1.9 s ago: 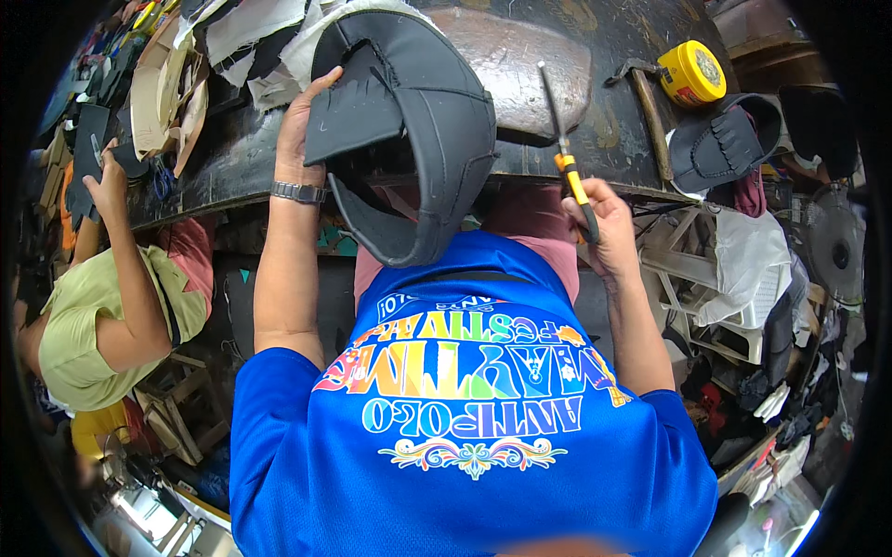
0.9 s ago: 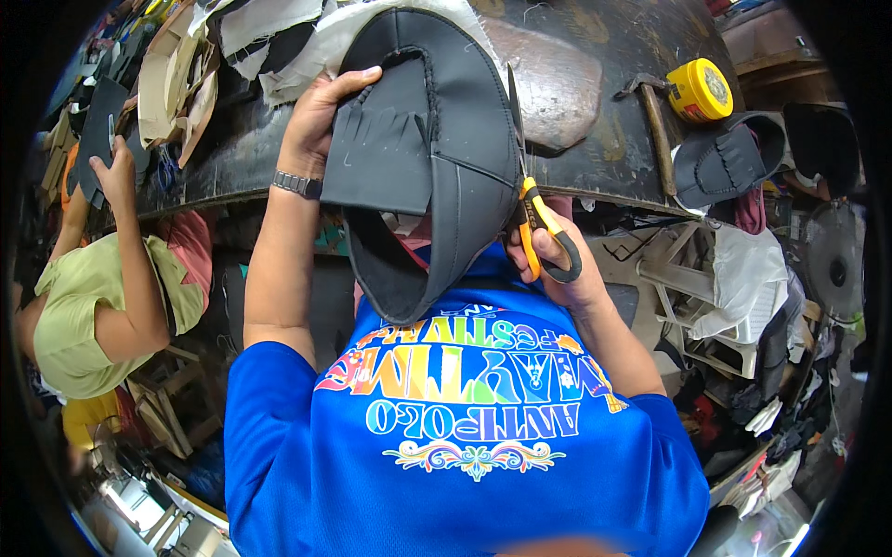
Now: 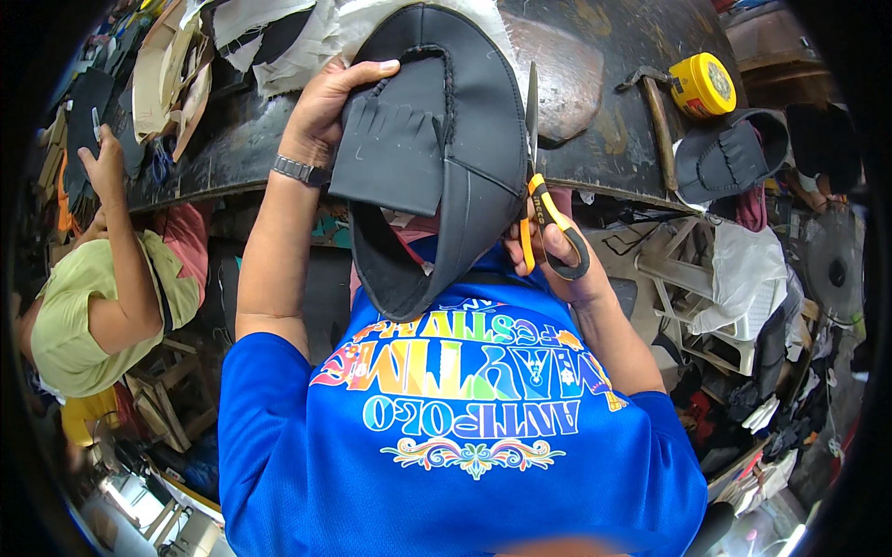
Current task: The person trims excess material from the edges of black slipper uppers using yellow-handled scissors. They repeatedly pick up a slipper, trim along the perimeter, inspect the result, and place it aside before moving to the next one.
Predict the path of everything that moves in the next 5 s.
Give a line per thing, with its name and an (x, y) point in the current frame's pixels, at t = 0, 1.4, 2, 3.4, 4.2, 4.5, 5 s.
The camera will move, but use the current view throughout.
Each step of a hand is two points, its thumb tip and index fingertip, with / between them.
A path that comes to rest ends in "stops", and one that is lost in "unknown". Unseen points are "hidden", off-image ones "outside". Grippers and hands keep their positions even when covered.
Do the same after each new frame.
black slipper upper: (429, 156) (413, 169) (399, 182) (408, 203) (439, 117) (421, 86) (412, 90)
yellow-handled scissors: (537, 185) (539, 186) (550, 202) (560, 216) (549, 182) (558, 180) (545, 177)
left hand: (387, 61)/(399, 53) (412, 87)/(429, 65) (415, 124)/(441, 98) (451, 185)/(469, 161) (515, 79)/(547, 59) (508, 165)/(531, 115) (494, 170)/(520, 123)
right hand: (547, 227)/(515, 222) (562, 226)/(538, 230) (580, 242)/(552, 241) (585, 263)/(569, 251) (567, 200)/(543, 225) (579, 199)/(555, 219) (567, 193)/(542, 220)

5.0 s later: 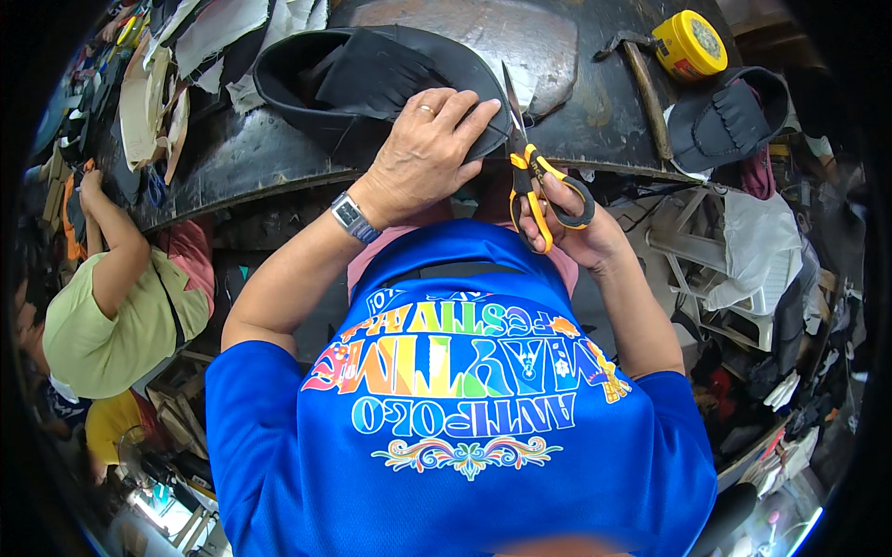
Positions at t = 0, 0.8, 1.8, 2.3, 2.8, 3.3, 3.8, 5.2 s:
black slipper upper: (379, 86) (371, 90) (366, 102) (382, 119) (389, 133) (456, 190) outside outside
yellow-handled scissors: (525, 157) (519, 143) (500, 147) (535, 139) (616, 92) stops
black slipper upper: (725, 120) (725, 120) (725, 120) (725, 120) (725, 120) (725, 120) (725, 120) (707, 129)
left hand: (474, 156)/(493, 105) (456, 145)/(478, 112) (427, 174)/(460, 141) (387, 141)/(393, 127) (385, 100)/(357, 70) (415, 196)/(447, 164) (346, 93)/(344, 75) (366, 108)/(368, 95)
right hand: (549, 172)/(527, 203) (549, 151)/(525, 185) (533, 155)/(510, 191) (545, 168)/(534, 181) (625, 133)/(643, 123) (555, 127)/(527, 61) outside (730, 35)/(745, 54)

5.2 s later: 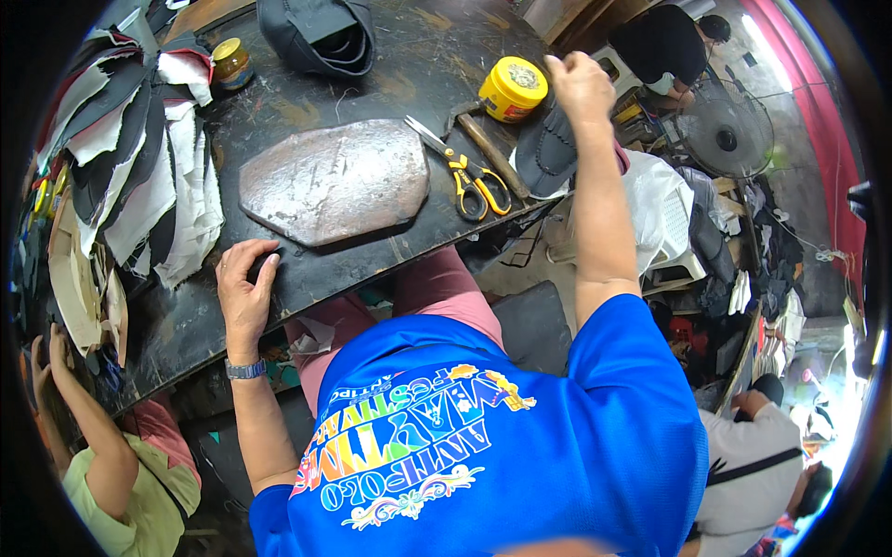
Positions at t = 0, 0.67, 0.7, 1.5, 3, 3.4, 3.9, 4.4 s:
black slipper upper: (552, 146) (580, 87) (561, 78) (321, 264) (359, 251) (350, 242) (354, 241) (359, 244)
left hand: (272, 259)/(270, 247) (250, 245)/(257, 231) (241, 239)/(255, 223) (266, 278)/(307, 245) (302, 258)/(299, 200) (315, 203)/(302, 153) (272, 160)/(298, 141) (272, 204)/(296, 163)
right hand: (542, 57)/(560, 64) (580, 68)/(586, 61) (565, 75)/(571, 64) (386, 201)/(357, 204) (397, 223)/(369, 211) (388, 193)/(366, 170) (376, 180)/(359, 168) (384, 180)/(356, 164)

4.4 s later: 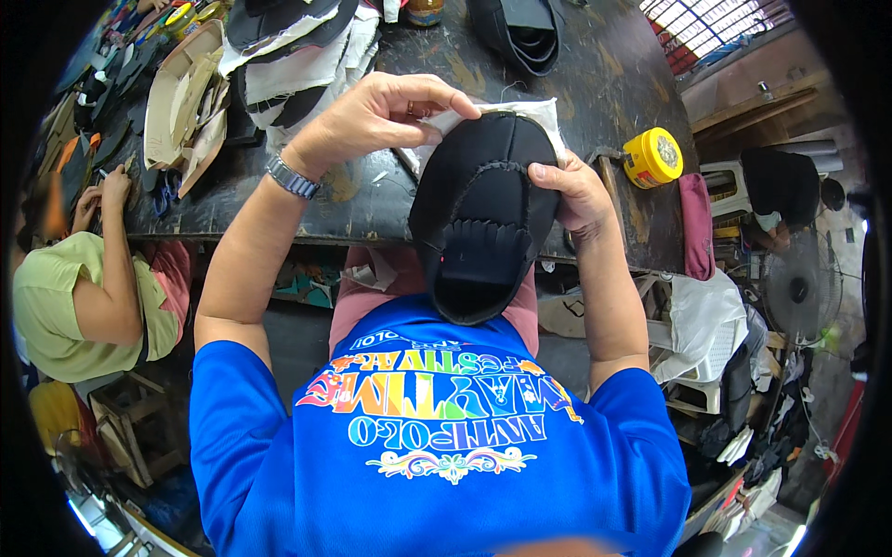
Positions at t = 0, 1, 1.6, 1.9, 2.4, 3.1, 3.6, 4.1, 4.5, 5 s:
yellow-handled scissors: (590, 194) (590, 194) (590, 194) (590, 194) (582, 197) (586, 204) (552, 243) (526, 245) (502, 259) (492, 269)
black slipper upper: (484, 212) (479, 210) (454, 204) (450, 207) (449, 210) (410, 212) (421, 210) (418, 213) (400, 205) (400, 207)
left hand: (429, 135)/(471, 115) (451, 209)/(473, 177) (451, 167)/(453, 145) (456, 151)/(456, 127) (448, 151)/(450, 131) (375, 138)/(379, 127) (387, 141)/(390, 128) (384, 141)/(387, 127) (351, 134)/(360, 122) (348, 135)/(351, 115)
right hand: (530, 173)/(508, 146) (523, 163)/(511, 142) (491, 145)/(491, 119) (494, 129)/(490, 103) (585, 212)/(597, 202) (591, 237)/(605, 241) (558, 281)/(575, 255) (544, 276)/(551, 258) (521, 304)/(485, 281) (505, 315)/(470, 292)

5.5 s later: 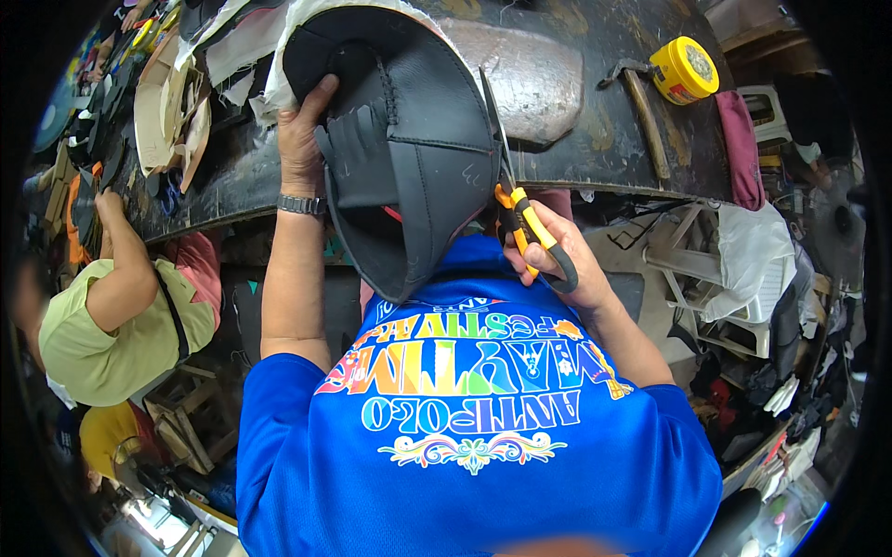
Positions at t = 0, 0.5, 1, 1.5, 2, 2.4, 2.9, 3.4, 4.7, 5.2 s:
yellow-handled scissors: (513, 198) (518, 198) (515, 191) (518, 188) (529, 184) (524, 183) (527, 189) (542, 205) (565, 183) (556, 174)
black slipper upper: (399, 148) (404, 146) (413, 157) (411, 164) (414, 173) (420, 183) (408, 196) (407, 205) (439, 96) (432, 94)
left hand: (330, 83)/(319, 59) (337, 81)/(329, 60) (352, 86)/(348, 63) (368, 87)/(372, 71) (394, 95)/(400, 83) (405, 102)/(411, 95) (410, 116)/(417, 102) (425, 133)/(438, 114) (522, 101)/(532, 89) (507, 156)/(535, 100)
right hand: (518, 250)/(512, 236) (528, 240)/(519, 241) (526, 232)/(507, 231) (527, 227)/(521, 227) (543, 218)/(536, 221) (540, 221)/(527, 221) (553, 221)/(529, 224) (576, 237)/(544, 243) (585, 202)/(552, 226) (574, 195)/(546, 216)

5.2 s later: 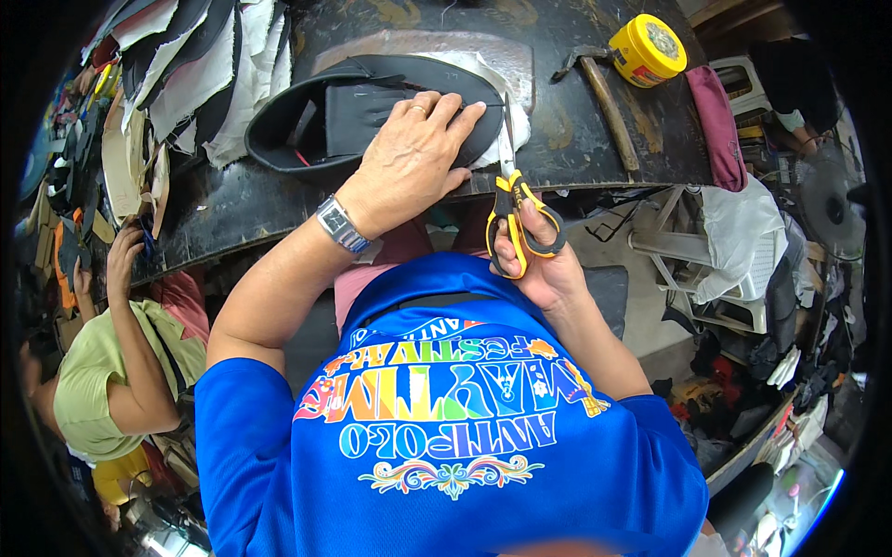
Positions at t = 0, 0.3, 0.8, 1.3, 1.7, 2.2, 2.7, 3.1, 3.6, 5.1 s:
yellow-handled scissors: (509, 182) (508, 184) (515, 191) (511, 189) (516, 192) (514, 178) (515, 194) (507, 188) (489, 185) (487, 190)
black slipper upper: (374, 114) (368, 115) (367, 117) (365, 119) (365, 119) (364, 123) (358, 132) (354, 137) (354, 147) (360, 161)
left hand: (460, 168)/(481, 106) (452, 164)/(476, 108) (443, 167)/(475, 114) (440, 175)/(473, 123) (438, 176)/(472, 126) (453, 181)/(473, 126) (433, 199)/(463, 146) (424, 209)/(457, 156) (416, 228)/(451, 174) (405, 257)/(445, 213)
right hand: (532, 202)/(506, 226) (532, 201)/(502, 228) (542, 207)/(516, 237) (542, 204)/(509, 233) (548, 205)/(520, 239) (541, 190)/(515, 214) (548, 208)/(528, 234) (533, 205)/(523, 229) (518, 198)/(503, 223) (512, 203)/(495, 222)

